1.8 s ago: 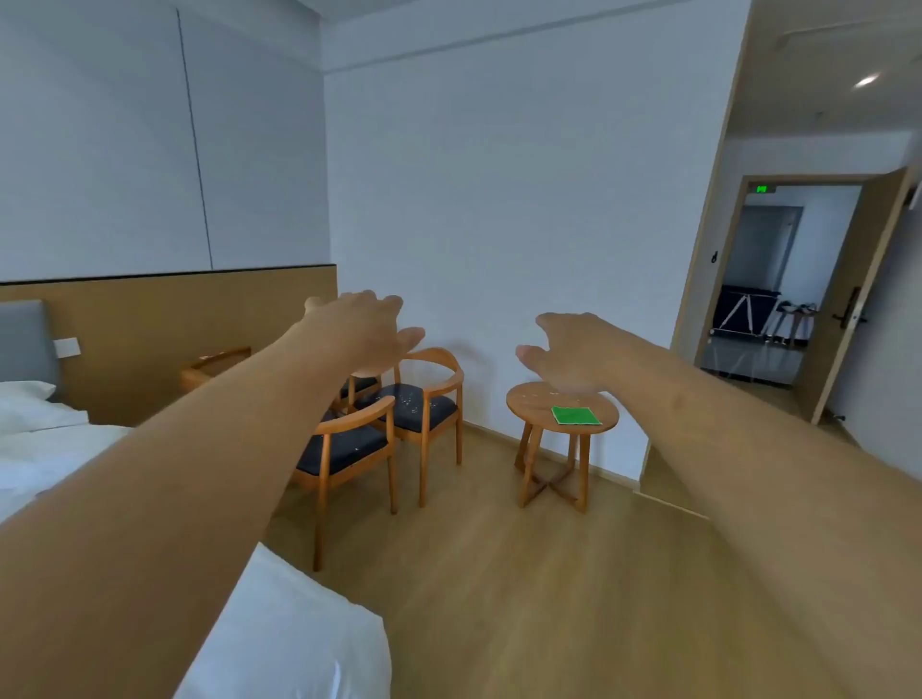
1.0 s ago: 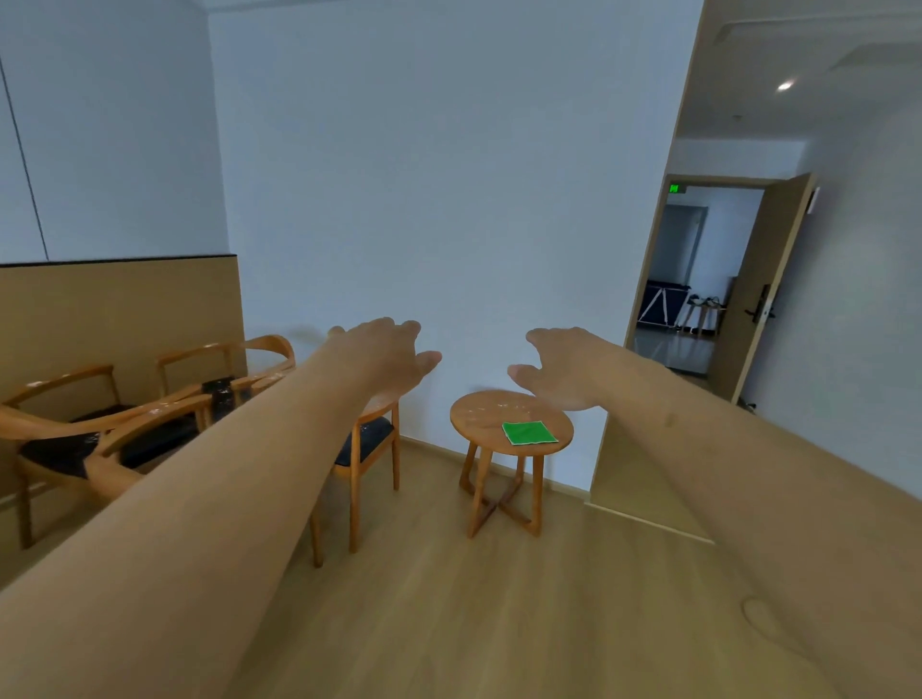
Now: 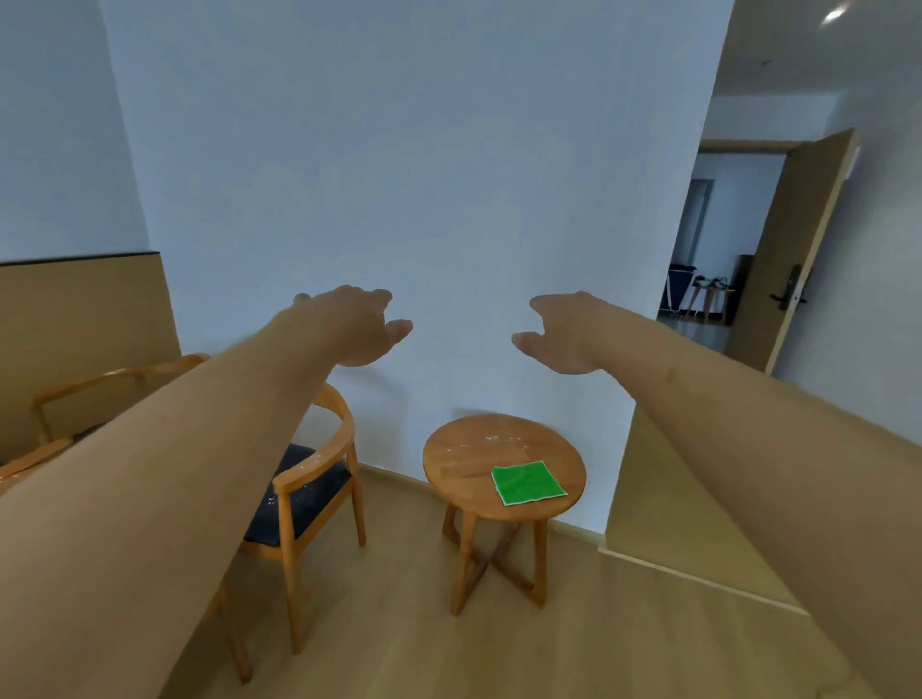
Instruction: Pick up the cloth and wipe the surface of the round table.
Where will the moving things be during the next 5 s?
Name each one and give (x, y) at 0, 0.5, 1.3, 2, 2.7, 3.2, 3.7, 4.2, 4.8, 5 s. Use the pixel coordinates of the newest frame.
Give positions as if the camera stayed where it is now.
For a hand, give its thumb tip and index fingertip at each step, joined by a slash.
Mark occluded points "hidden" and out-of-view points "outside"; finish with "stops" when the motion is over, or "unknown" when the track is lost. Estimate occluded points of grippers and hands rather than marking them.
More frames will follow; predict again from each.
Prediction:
green cloth with white trim: (527, 483) (527, 483) (527, 483) (527, 483) (527, 483) (524, 481) (516, 468) (483, 426) (416, 408) (408, 415)
left hand: (404, 318)/(380, 294) (437, 289)/(423, 275) (468, 294)/(456, 286) (492, 405)/(486, 405) (495, 473)/(509, 466) (500, 487)/(505, 483) (494, 471)/(496, 470) (454, 420)/(455, 426) (386, 413)/(387, 416) (371, 413)/(373, 421)
right hand: (514, 330)/(534, 303) (494, 295)/(511, 281) (515, 298)/(524, 291) (515, 409)/(524, 410) (528, 485)/(530, 474) (541, 483)/(533, 479) (532, 470)/(528, 470) (488, 420)/(498, 424) (434, 403)/(434, 401) (421, 401)/(422, 404)

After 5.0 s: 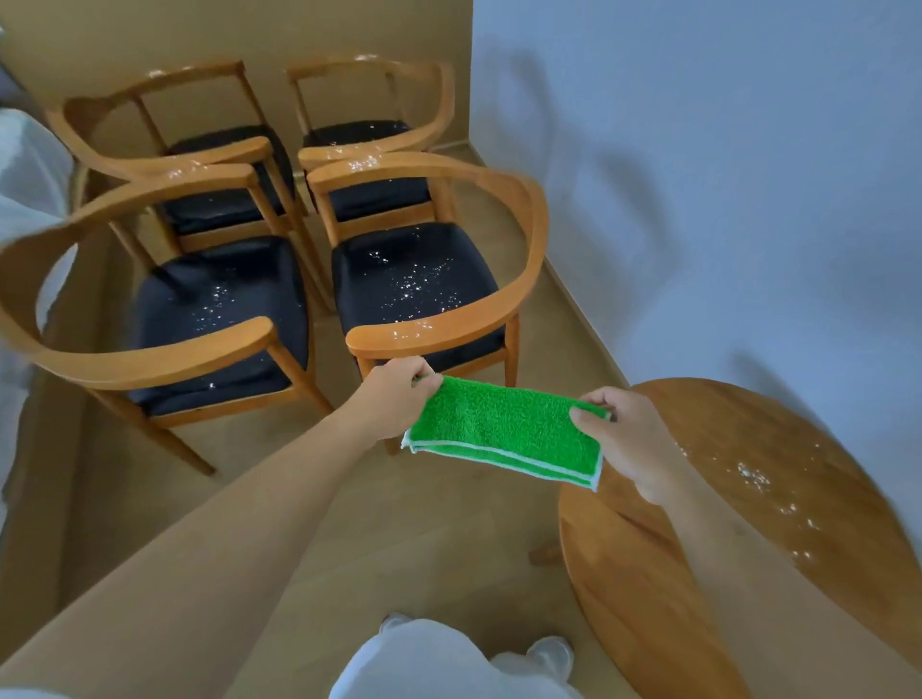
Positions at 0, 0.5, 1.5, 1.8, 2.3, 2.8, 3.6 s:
green cloth with white trim: (507, 431) (585, 476) (620, 535) (624, 540) (649, 515) (615, 510) (696, 455)
left hand: (437, 374)/(432, 392) (509, 440)/(519, 422) (561, 519)/(561, 502) (562, 523)/(553, 501) (584, 478)/(565, 484) (573, 427)/(564, 439) (574, 424)/(560, 454)
right hand: (572, 410)/(570, 417) (665, 486)/(646, 466) (658, 540)/(673, 512) (601, 506)/(647, 511) (620, 492)/(682, 491) (591, 484)/(629, 476) (670, 429)/(703, 422)

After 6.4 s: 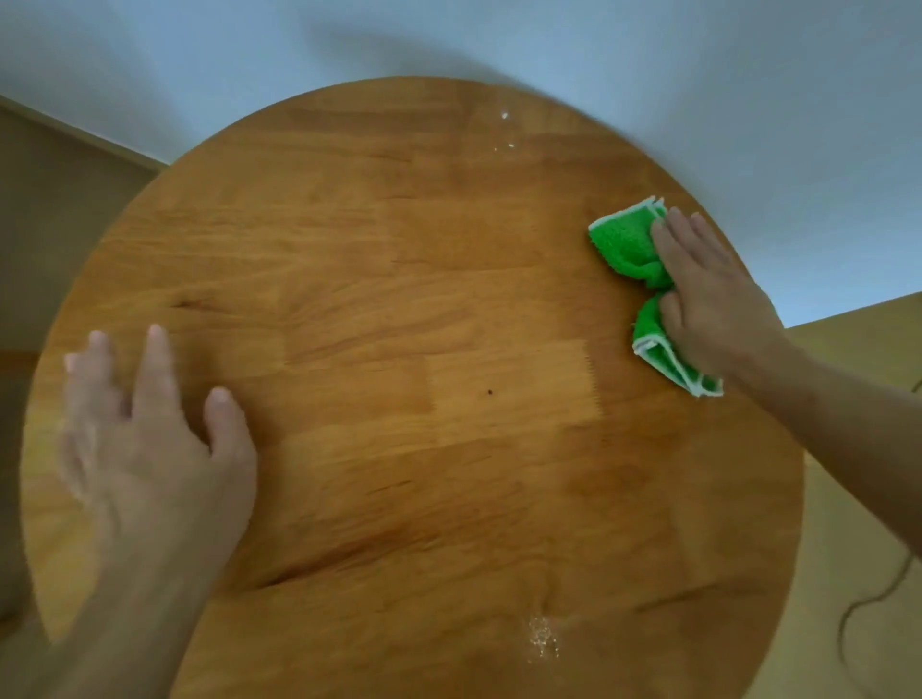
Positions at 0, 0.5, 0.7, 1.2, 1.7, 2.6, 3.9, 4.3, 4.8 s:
green cloth with white trim: (667, 295) (431, 502) (496, 447) (587, 317) (667, 331) (626, 300) (675, 267) (382, 174) (566, 213)
left hand: (199, 385)/(120, 332) (281, 351)/(220, 303) (289, 347)/(224, 304) (287, 353)/(221, 309) (284, 352)/(223, 305) (288, 354)/(225, 313) (290, 362)/(233, 320) (283, 357)/(226, 319) (293, 352)/(234, 321)
right hand: (666, 288)/(662, 224) (399, 541)/(370, 453) (482, 461)/(456, 395) (551, 284)/(597, 249) (646, 322)/(670, 283) (601, 281)/(627, 248) (657, 234)/(700, 241) (330, 142)/(364, 99) (540, 187)/(557, 154)

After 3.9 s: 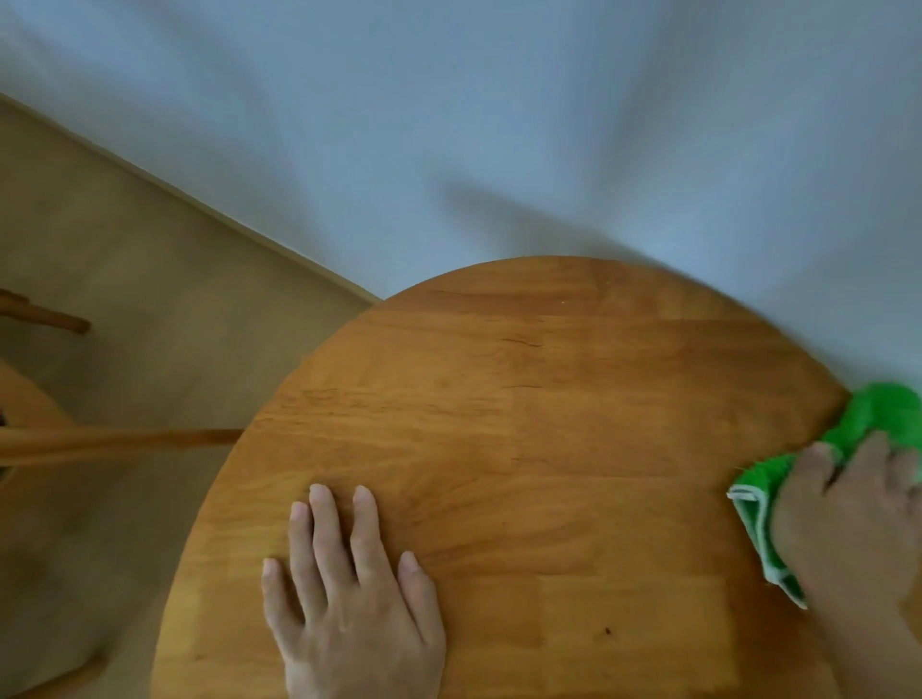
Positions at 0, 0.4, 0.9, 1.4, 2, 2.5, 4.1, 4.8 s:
green cloth with white trim: (833, 483) (507, 358) (702, 413) (404, 404) (377, 379) (500, 344) hidden hidden
right hand: (814, 448)/(865, 449) (463, 333)/(497, 282) (675, 389)/(693, 340) (366, 417)/(358, 356) (325, 367)/(321, 313) (470, 339)/(462, 291) unknown

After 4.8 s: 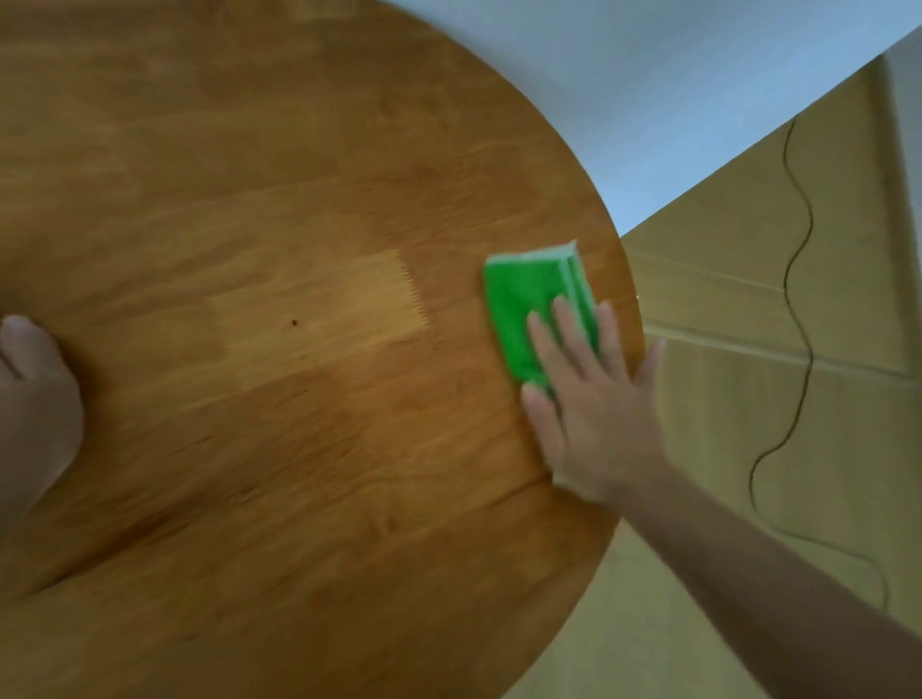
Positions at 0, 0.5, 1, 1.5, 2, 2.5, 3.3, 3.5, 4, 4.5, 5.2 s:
green cloth with white trim: hidden hidden hidden (483, 424) outside outside outside outside (314, 563) (490, 527) (609, 371)

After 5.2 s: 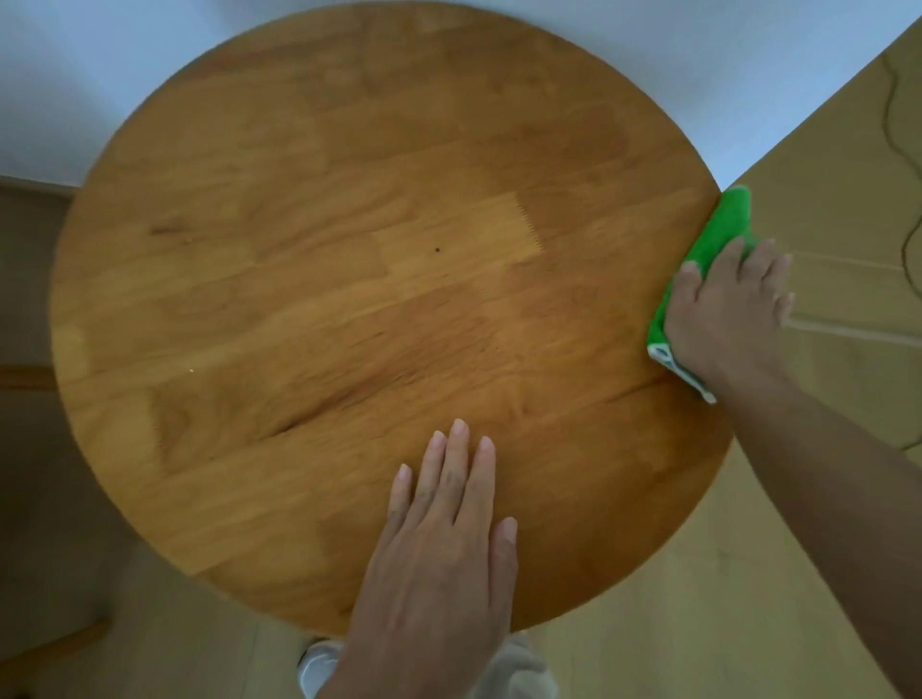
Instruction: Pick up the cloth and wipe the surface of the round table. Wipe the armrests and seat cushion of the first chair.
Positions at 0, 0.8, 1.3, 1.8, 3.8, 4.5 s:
green cloth with white trim: (709, 291) (139, 422) (349, 169) (155, 474) hidden outside
left hand: (512, 511)/(489, 447) (201, 556)/(52, 512) (156, 509)/(53, 440) (76, 557)/(92, 510) unknown
right hand: (689, 268)/(741, 245) (56, 473)/(43, 399) (288, 161)/(335, 119) (95, 549)/(82, 499) unknown

